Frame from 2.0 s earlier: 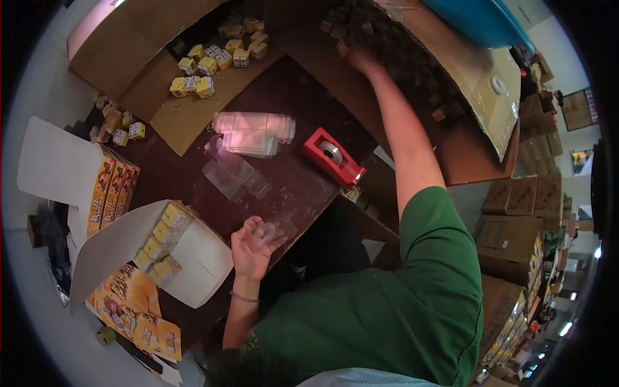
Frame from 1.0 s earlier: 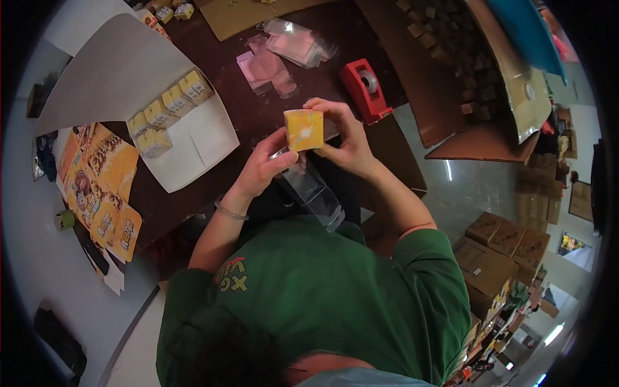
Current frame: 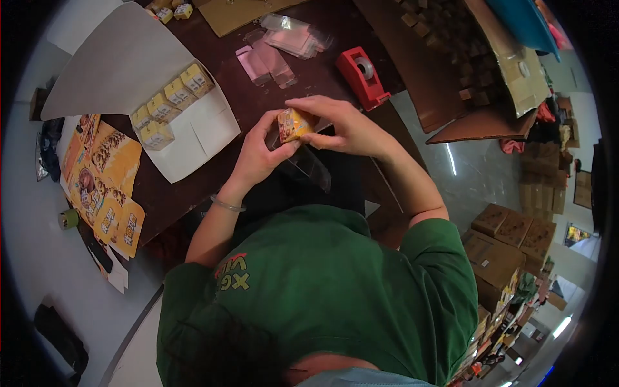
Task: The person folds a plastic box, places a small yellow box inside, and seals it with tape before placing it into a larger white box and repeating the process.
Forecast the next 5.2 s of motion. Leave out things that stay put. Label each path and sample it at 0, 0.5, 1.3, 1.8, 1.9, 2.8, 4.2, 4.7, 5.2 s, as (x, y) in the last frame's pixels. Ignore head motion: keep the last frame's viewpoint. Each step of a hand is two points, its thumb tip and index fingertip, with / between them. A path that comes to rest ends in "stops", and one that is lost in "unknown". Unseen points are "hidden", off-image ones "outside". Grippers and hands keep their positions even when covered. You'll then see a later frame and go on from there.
clear plastic box: (302, 157) (276, 124) (276, 134) (282, 144) (287, 139) (284, 118) (278, 124) (277, 123) (278, 128)
small yellow box: (295, 125) (311, 108) (287, 134) (277, 149) (289, 143) (281, 119) (279, 131) hidden hidden
small yellow and white carton: hidden hidden hidden hidden hidden (287, 77) (279, 119) (274, 120) (277, 128)
left hand: (297, 141)/(291, 113) (237, 109)/(260, 102) (245, 119)/(257, 114) (278, 141)/(290, 123) (286, 141)/(292, 116) (288, 130)/(272, 108) (281, 119)/(283, 102) (279, 120)/(281, 107) (268, 130)/(273, 106)
right hand: (309, 139)/(291, 102) (317, 121)/(324, 89) (305, 143)/(298, 131) (308, 147)/(294, 146) (297, 111)/(286, 110) (290, 81)/(290, 71) (297, 140)/(280, 134) (284, 123)/(274, 110) (278, 121)/(276, 113)

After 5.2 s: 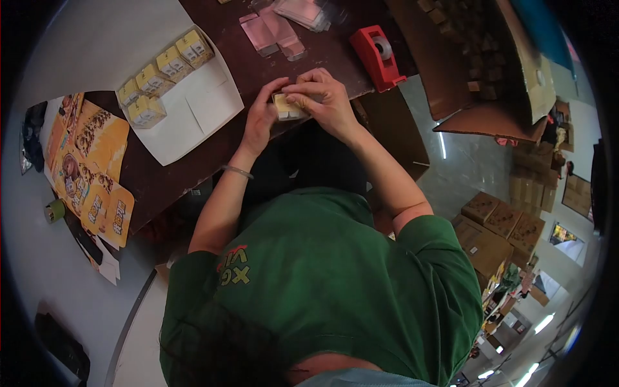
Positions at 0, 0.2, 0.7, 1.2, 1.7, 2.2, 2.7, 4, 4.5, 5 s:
clear plastic box: (289, 105) (291, 111) (307, 96) (354, 79) (367, 80) (361, 80) (354, 87) (369, 83) (360, 78) (225, 83)
small yellow box: hidden hidden hidden hidden hidden hidden (353, 82) (374, 82) (365, 76) (216, 87)
small yellow and white carton: (288, 105) (289, 110) (307, 95) (356, 78) (369, 78) (364, 78) (365, 95) hidden hidden (233, 79)
left hand: (280, 107)/(283, 80) (297, 123)/(290, 91) (295, 111)/(288, 84) (365, 89)/(369, 70) (378, 88)/(382, 72) (369, 70)/(372, 64) (346, 61)/(359, 63) (378, 82)/(384, 72) (371, 74)/(375, 65) (224, 130)/(215, 119)
right hand: (290, 98)/(288, 88) (284, 103)/(288, 95) (304, 111)/(305, 75) (399, 72)/(395, 73) (395, 89)/(390, 89) (371, 89)/(376, 85) (355, 97)/(371, 83) (398, 96)/(393, 95) (358, 102)/(373, 94) (236, 98)/(228, 57)

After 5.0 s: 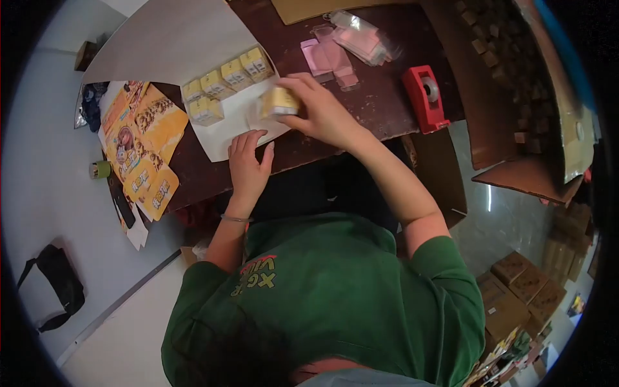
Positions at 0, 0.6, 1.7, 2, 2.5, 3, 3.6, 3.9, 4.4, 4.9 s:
clear plastic box: (278, 104) (225, 103) stops
small yellow and white carton: (284, 101) (222, 100) stops
clear plastic box: hidden (355, 38) (321, 166) (327, 182) (317, 202) (317, 189) (336, 133) (325, 158) (363, 165) (349, 200)
small yellow box: hidden hidden hidden hidden hidden hidden hidden hidden (465, 82) (354, 145)
left hand: (271, 144)/(266, 133) (284, 146)/(279, 131) (319, 183)/(330, 161) (321, 180)/(337, 170) (314, 181)/(327, 181) (322, 198)/(318, 166) (319, 120)/(333, 118) (299, 127)/(313, 138) (342, 123)/(351, 135) (333, 147)/(360, 154)
right hand: (285, 119)/(281, 82) (365, 33)/(377, 26) (335, 187)/(333, 168) (333, 190)/(327, 183) (321, 189)/(317, 176) (322, 196)/(319, 183) (347, 146)/(349, 110) (493, 68)/(505, 64) (474, 93)/(467, 64) (359, 167)/(357, 121)

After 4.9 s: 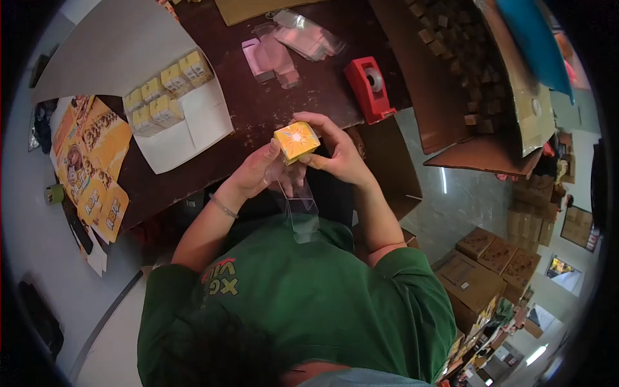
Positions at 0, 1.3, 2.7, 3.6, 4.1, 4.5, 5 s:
clear plastic box: (297, 198) (274, 149) (286, 109) (287, 117) (289, 113) (288, 135) (287, 127)
small yellow box: (296, 141) (268, 147) (283, 110) (284, 116) (285, 114) hidden hidden
small yellow and white carton: hidden hidden (310, 39) outside hidden hidden hidden
small yellow and white carton: hidden hidden hidden hidden (298, 51) (285, 119) (286, 124)
left hand: (275, 145)/(304, 150) (237, 127)/(254, 112) (287, 123)/(274, 99) (287, 130)/(277, 102) (287, 129)/(276, 103) (285, 135)/(281, 109) (286, 136)/(282, 107)
right hand: (303, 163)/(298, 117) (294, 171)/(283, 152) (316, 41)/(312, 27) outside (305, 57)/(297, 39) (290, 132)/(281, 100) (291, 114)/(286, 106)

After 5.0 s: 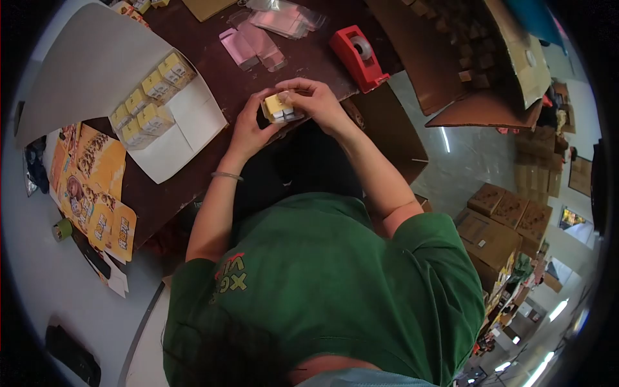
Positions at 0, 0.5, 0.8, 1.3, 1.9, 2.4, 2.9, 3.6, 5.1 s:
clear plastic box: (281, 109) (271, 110) (272, 111) (273, 114) (307, 86) (349, 79) (339, 80) (327, 81) (265, 93)
small yellow box: hidden hidden hidden hidden hidden hidden hidden (335, 79) (248, 96)
small yellow and white carton: (280, 107) (271, 110) (271, 111) (272, 114) (307, 85) (350, 78) (340, 78) hidden (277, 90)
left hand: (282, 119)/(272, 91) (266, 101)/(272, 90) (261, 115)/(261, 90) (284, 121)/(269, 96) (313, 87)/(317, 65) (360, 83)/(366, 67) (344, 77)/(345, 63) (344, 82)/(348, 61) (229, 115)/(235, 107)
right hand: (283, 95)/(276, 88) (272, 108)/(265, 90) (267, 107)/(261, 95) (269, 101)/(281, 90) (375, 68)/(379, 61) (387, 87)/(383, 86) (351, 88)/(362, 72) (375, 75)/(383, 61) (274, 110)/(277, 72)

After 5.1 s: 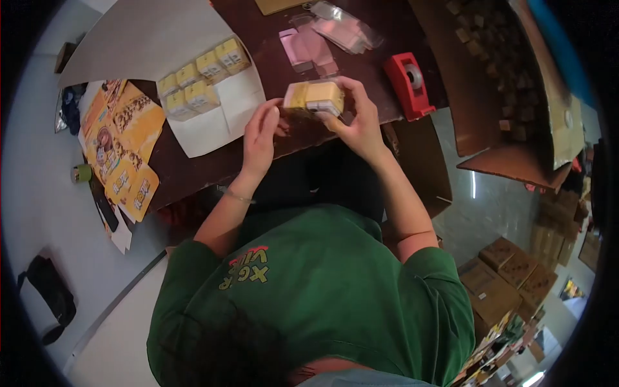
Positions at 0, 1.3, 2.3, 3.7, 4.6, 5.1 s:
clear plastic box: (313, 99) (223, 84) stops
small yellow and white carton: (326, 99) (220, 80) stops
clear plastic box: hidden (303, 142) (296, 192) (300, 161) (318, 93) (316, 122)
left hand: (275, 111)/(282, 105) (294, 152)/(321, 127) (290, 176)/(307, 170) (313, 174)/(302, 132) (316, 88)/(317, 72) (299, 97)/(307, 104)
right hand: (319, 117)/(330, 82) (320, 130)/(316, 123) (300, 178)/(296, 165) (313, 171)/(307, 160) (319, 121)/(316, 74) (469, 46)/(476, 41)

